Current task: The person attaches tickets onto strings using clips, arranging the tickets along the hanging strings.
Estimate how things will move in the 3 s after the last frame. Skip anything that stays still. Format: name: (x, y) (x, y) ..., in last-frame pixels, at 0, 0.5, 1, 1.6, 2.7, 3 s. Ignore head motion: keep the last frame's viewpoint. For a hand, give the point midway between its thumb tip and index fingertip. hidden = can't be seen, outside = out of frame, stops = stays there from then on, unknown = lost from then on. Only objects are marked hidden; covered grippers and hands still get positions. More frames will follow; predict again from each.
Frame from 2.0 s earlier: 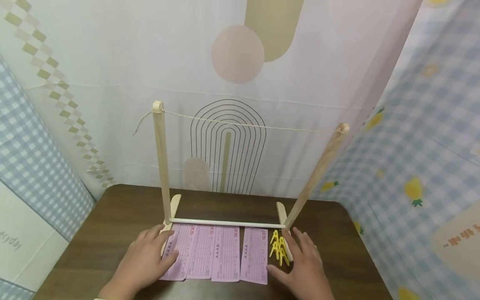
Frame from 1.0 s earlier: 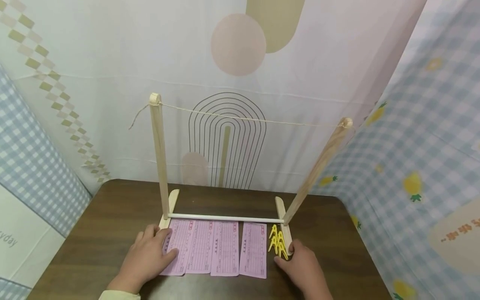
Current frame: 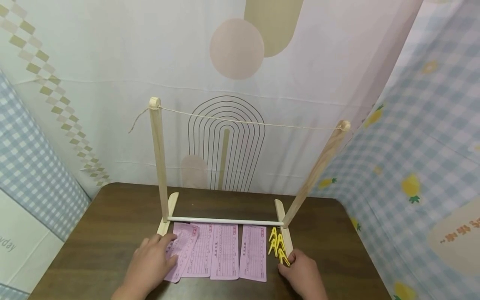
pink paper ticket: (180, 252) (179, 249) (174, 241) (177, 209) (185, 167) (184, 161)
yellow plastic clip: (283, 257) (283, 259) (284, 257) (278, 240) (255, 153) (242, 135)
left hand: (179, 246) (175, 239) (171, 237) (170, 208) (177, 168) (176, 159)
right hand: (285, 266) (287, 268) (292, 258) (278, 234) (259, 151) (245, 131)

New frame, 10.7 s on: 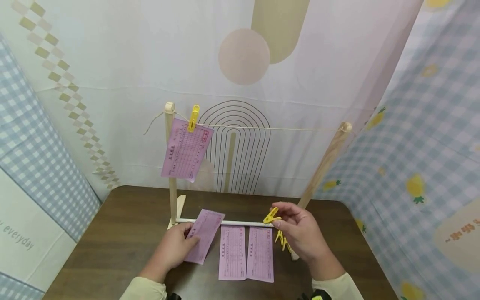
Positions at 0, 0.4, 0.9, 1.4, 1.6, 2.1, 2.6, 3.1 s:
pink paper ticket: (203, 237) (211, 215) (222, 189) (228, 173) (231, 171) (233, 163) stops
yellow plastic clip: (271, 216) (271, 199) (264, 154) (253, 123) (248, 118) (241, 117) (237, 121) (235, 125)
left hand: (202, 234) (207, 212) (218, 186) (223, 170) (226, 168) (227, 159) stops
right hand: (274, 215) (275, 197) (270, 149) (257, 115) (252, 110) (243, 110) (240, 115) (237, 118)

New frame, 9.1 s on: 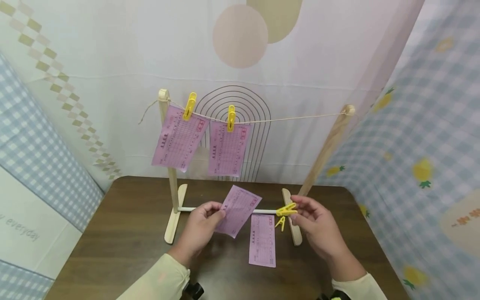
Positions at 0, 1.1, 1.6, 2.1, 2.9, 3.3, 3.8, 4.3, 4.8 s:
pink paper ticket: (236, 212) (257, 163) (264, 157) (267, 153) stops
yellow plastic clip: (287, 210) (295, 121) (284, 110) (280, 111) (274, 116) (273, 118) (270, 118) stops
left hand: (228, 211) (247, 166) (254, 160) (257, 156) (258, 155) (258, 155) (258, 155) (255, 157) (255, 164)
right hand: (291, 208) (301, 114) (291, 102) (285, 102) (277, 106) (275, 109) (272, 111) (275, 114) (287, 154)

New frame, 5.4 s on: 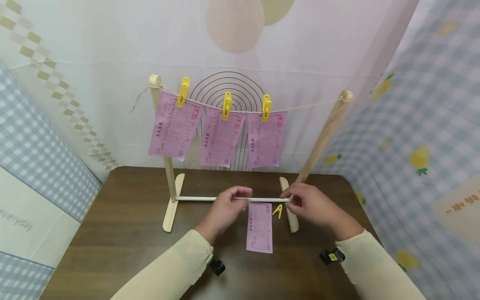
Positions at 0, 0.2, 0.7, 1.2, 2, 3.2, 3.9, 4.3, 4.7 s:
pink paper ticket: (259, 227) (259, 227) (260, 228) (258, 229) (251, 228) (253, 207) (268, 177) (285, 163) (297, 149)
yellow plastic clip: (278, 211) (278, 211) (278, 212) (278, 213) (275, 217) (280, 199) (305, 149) (314, 118) (321, 97)
left hand: (253, 196) (253, 208) (257, 212) (256, 218) (247, 214) (252, 207) (265, 177) (278, 163) (291, 149)
right hand: (286, 202) (284, 209) (280, 207) (278, 209) (279, 216) (279, 199) (307, 149) (316, 115) (325, 92)

